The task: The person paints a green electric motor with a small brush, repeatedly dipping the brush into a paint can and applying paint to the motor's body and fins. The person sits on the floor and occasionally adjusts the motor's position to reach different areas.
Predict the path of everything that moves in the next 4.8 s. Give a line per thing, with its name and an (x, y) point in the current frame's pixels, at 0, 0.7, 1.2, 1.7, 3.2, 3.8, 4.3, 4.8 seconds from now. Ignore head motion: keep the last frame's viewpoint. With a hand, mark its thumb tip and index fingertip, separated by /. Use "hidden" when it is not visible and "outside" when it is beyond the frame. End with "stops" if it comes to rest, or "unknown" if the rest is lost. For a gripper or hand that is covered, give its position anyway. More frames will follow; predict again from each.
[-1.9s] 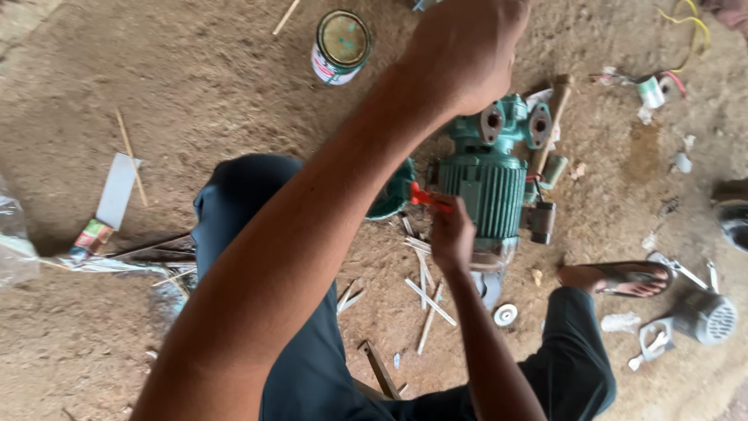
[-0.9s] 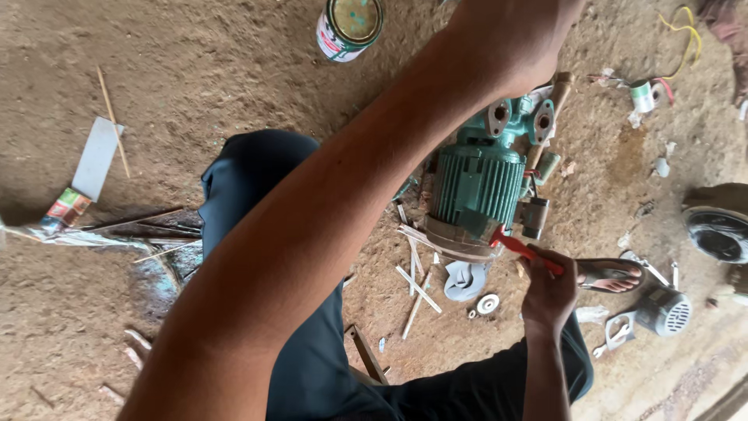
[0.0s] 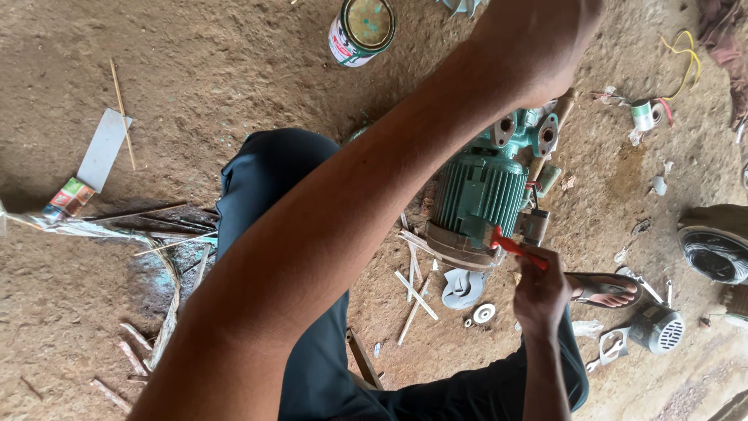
red-handled paintbrush: (505, 243) (517, 248) (492, 243) (492, 241) (504, 259) (492, 261) (473, 257) (518, 239)
left hand: (543, 49)/(556, 24) (543, 55)/(557, 28) (540, 63)/(556, 35) (535, 49)/(543, 37) (519, 69)/(525, 51) (508, 83)/(515, 67) (509, 88)/(517, 74) (516, 81)/(526, 64)
right hand: (529, 256)/(529, 252) (539, 263)/(543, 258) (506, 251)/(504, 247) (513, 248)/(505, 244) (515, 272)/(515, 265) (499, 282)/(503, 275) (471, 281)/(470, 273) (537, 249)/(536, 243)

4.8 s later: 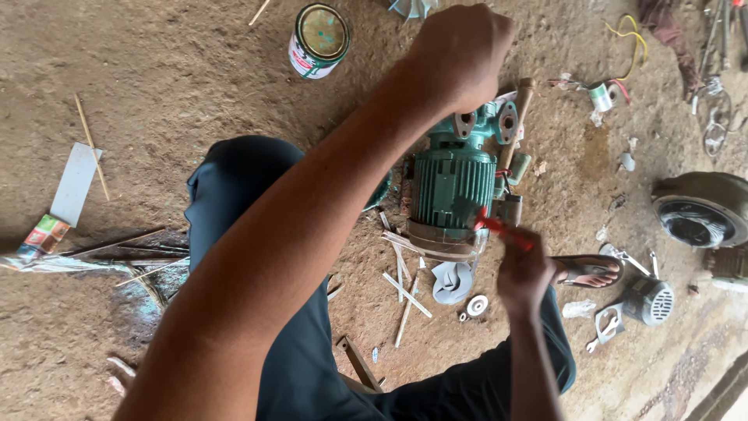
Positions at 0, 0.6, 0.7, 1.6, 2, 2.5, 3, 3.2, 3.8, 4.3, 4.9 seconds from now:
red-handled paintbrush: (492, 225) (446, 229) (437, 241) (441, 240) (506, 174) (482, 148) (464, 147) (470, 140) (454, 149) (477, 158) (528, 254)
left hand: (463, 73)/(470, 57) (467, 47)/(464, 51) (464, 51)/(461, 48) (445, 62)/(448, 52) (454, 60)/(459, 47) (470, 60)/(469, 48) (475, 60)/(464, 49) (490, 46)/(476, 35) (485, 44)/(485, 37) (484, 44)/(488, 35) (450, 64)/(443, 46)
right hand: (511, 232)/(509, 226) (457, 244)/(442, 240) (444, 262)/(427, 259) (447, 268)/(431, 262) (533, 176)/(532, 173) (498, 127)/(495, 132) (467, 119)/(465, 122) (480, 109)/(483, 116) (454, 110)/(450, 120) (486, 136)/(487, 140) (559, 277)/(561, 268)

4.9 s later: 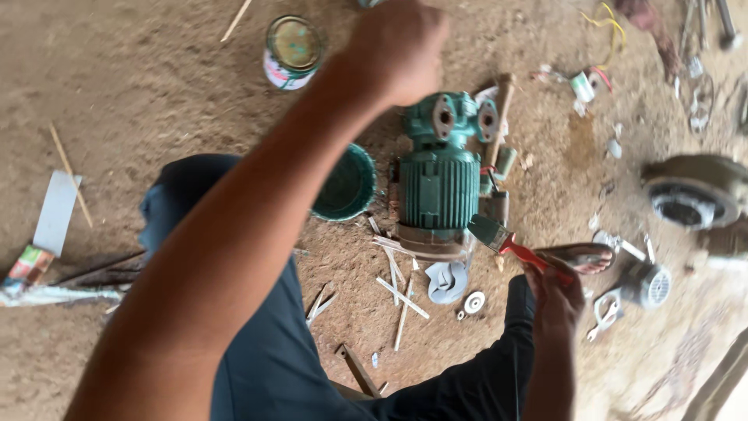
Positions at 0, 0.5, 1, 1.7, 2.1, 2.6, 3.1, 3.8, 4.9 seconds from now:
red-handled paintbrush: (518, 249) (504, 259) (478, 257) (490, 226) (492, 232) (501, 216) (502, 242) hidden (409, 223)
left hand: (420, 68)/(412, 51) (437, 142)/(435, 123) (448, 144)/(446, 125) (439, 142)/(431, 118) (438, 148)/(429, 123) (445, 148)/(429, 130) (449, 148)/(431, 135) (443, 23)/outside (459, 27)/(459, 8)
right hand: (549, 270)/(551, 261) (531, 287)/(526, 281) (492, 285)/(491, 277) (496, 249)/(490, 236) (501, 250)/(493, 234) (515, 228)/(505, 220) (518, 255)/(505, 247) (367, 210)/(367, 207) (412, 229)/(398, 226)

